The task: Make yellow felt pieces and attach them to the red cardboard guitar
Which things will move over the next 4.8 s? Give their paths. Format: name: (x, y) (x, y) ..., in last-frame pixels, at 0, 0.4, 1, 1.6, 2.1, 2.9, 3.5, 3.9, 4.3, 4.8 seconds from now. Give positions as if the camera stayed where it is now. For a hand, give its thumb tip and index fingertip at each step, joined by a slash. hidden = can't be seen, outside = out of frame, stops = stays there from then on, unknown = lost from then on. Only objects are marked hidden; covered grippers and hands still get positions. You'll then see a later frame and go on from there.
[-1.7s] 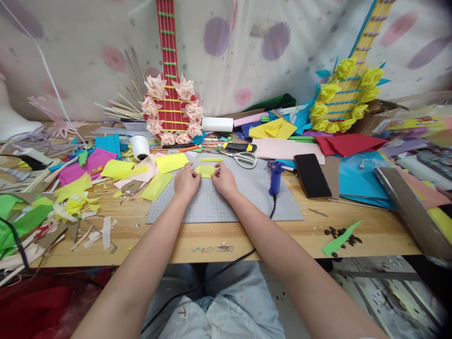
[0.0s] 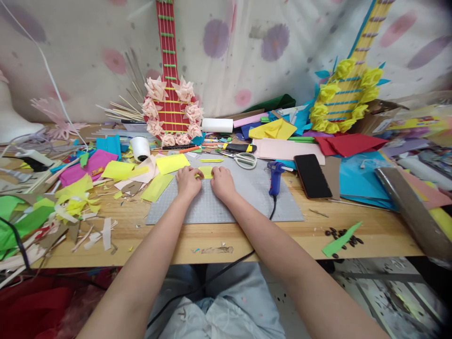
yellow felt piece: (206, 172) (205, 173) (210, 174) (213, 182) (211, 170) (208, 174) stops
left hand: (197, 178)/(202, 176) (192, 178)/(198, 172) (206, 161)/(199, 158) (218, 173)/(223, 171) (207, 175)/(208, 167) (198, 179)/(203, 169) (199, 178)/(199, 169) (200, 176)/(196, 165) (200, 176)/(194, 162) (200, 176)/(195, 166)
right hand: (215, 177)/(212, 173) (215, 177)/(212, 174) (222, 168)/(222, 166) (229, 164)/(234, 161) (219, 174)/(216, 164) (219, 177)/(212, 171) (216, 176)/(215, 172) stops

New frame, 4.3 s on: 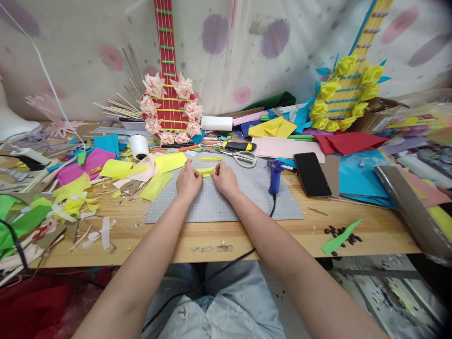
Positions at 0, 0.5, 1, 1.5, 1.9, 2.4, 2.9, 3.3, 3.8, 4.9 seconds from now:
left hand: (200, 175)/(193, 160) (200, 175)/(195, 165) (205, 174)/(204, 175) (198, 176)/(204, 175) (193, 176)/(201, 172) (204, 171)/(204, 167) (207, 170)/(209, 169) (208, 175)/(213, 174) (200, 180)/(205, 178) (206, 168)/(206, 169)

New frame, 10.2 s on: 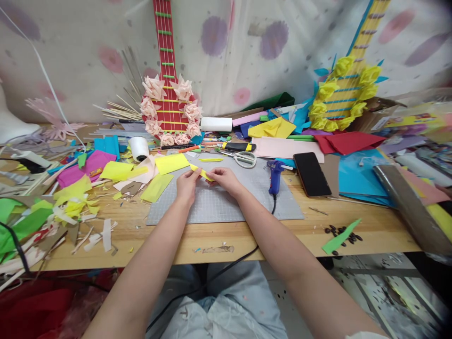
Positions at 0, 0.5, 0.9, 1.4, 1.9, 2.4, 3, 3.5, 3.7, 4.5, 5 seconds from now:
yellow felt piece: (202, 172) (201, 173) (200, 174) (198, 174) (198, 175) (199, 174) (199, 172) (198, 172) (198, 173) (204, 169) (211, 156)
left hand: (203, 168)/(202, 169) (201, 168)/(199, 170) (198, 167)/(196, 168) (194, 166)/(193, 168) (190, 164)/(190, 167) (203, 173)/(193, 164) (194, 168)/(185, 162) (196, 168)/(185, 164) (201, 172)/(189, 166) (193, 168)/(183, 163) (200, 154)/(191, 147)
right hand: (204, 173)/(207, 177) (204, 175)/(207, 179) (203, 176)/(207, 179) (204, 177)/(208, 180) (203, 178)/(208, 181) (204, 176)/(204, 178) (210, 174)/(210, 176) (208, 174)/(208, 169) (204, 177)/(206, 172) (216, 171)/(217, 167) (231, 162)/(230, 158)

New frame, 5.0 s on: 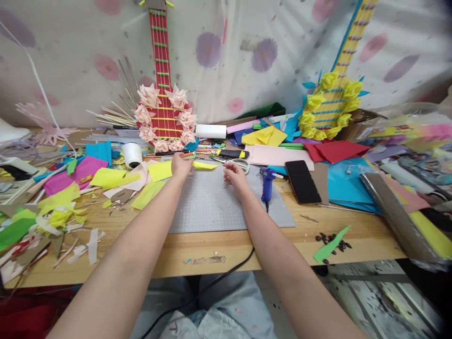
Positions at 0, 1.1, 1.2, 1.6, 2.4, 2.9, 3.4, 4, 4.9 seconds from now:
yellow felt piece: hidden (151, 194) (152, 194) (192, 171) (197, 184) (213, 165) (195, 185) stops
yellow felt piece: hidden hidden hidden (190, 173) (194, 186) (148, 163) (139, 178) (147, 194) (147, 194)
left hand: (194, 161)/(185, 154) (167, 176)/(165, 179) (165, 174)/(164, 176) (186, 182)/(188, 182) (187, 191)/(187, 188) (143, 172)/(141, 173) (160, 183)/(158, 170) (185, 189)/(183, 178) (188, 185)/(175, 171)
right hand: (224, 170)/(224, 166) (220, 177)/(217, 174) (219, 176)/(216, 174) (211, 182)/(209, 165) (208, 189)/(212, 186) (222, 166)/(230, 169) (207, 188)/(207, 187) (207, 186)/(210, 185) (208, 182)/(211, 176)

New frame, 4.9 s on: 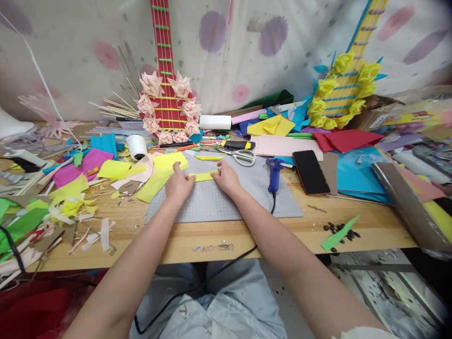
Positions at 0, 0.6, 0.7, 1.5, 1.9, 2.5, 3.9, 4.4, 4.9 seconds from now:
left hand: (193, 176)/(180, 163) (193, 178)/(182, 165) (193, 177)/(182, 165) (193, 177)/(193, 174) (202, 177)/(199, 176) (201, 180)/(198, 176) (185, 180)/(192, 172) (192, 181)/(192, 174) (192, 179)/(194, 170)
right hand: (213, 174)/(216, 167) (213, 174)/(216, 169) (213, 174)/(216, 169) (215, 173)/(216, 167) (209, 173)/(214, 171) (225, 173)/(224, 165) (208, 173)/(208, 166) (212, 179)/(206, 171) (211, 176)/(207, 174)

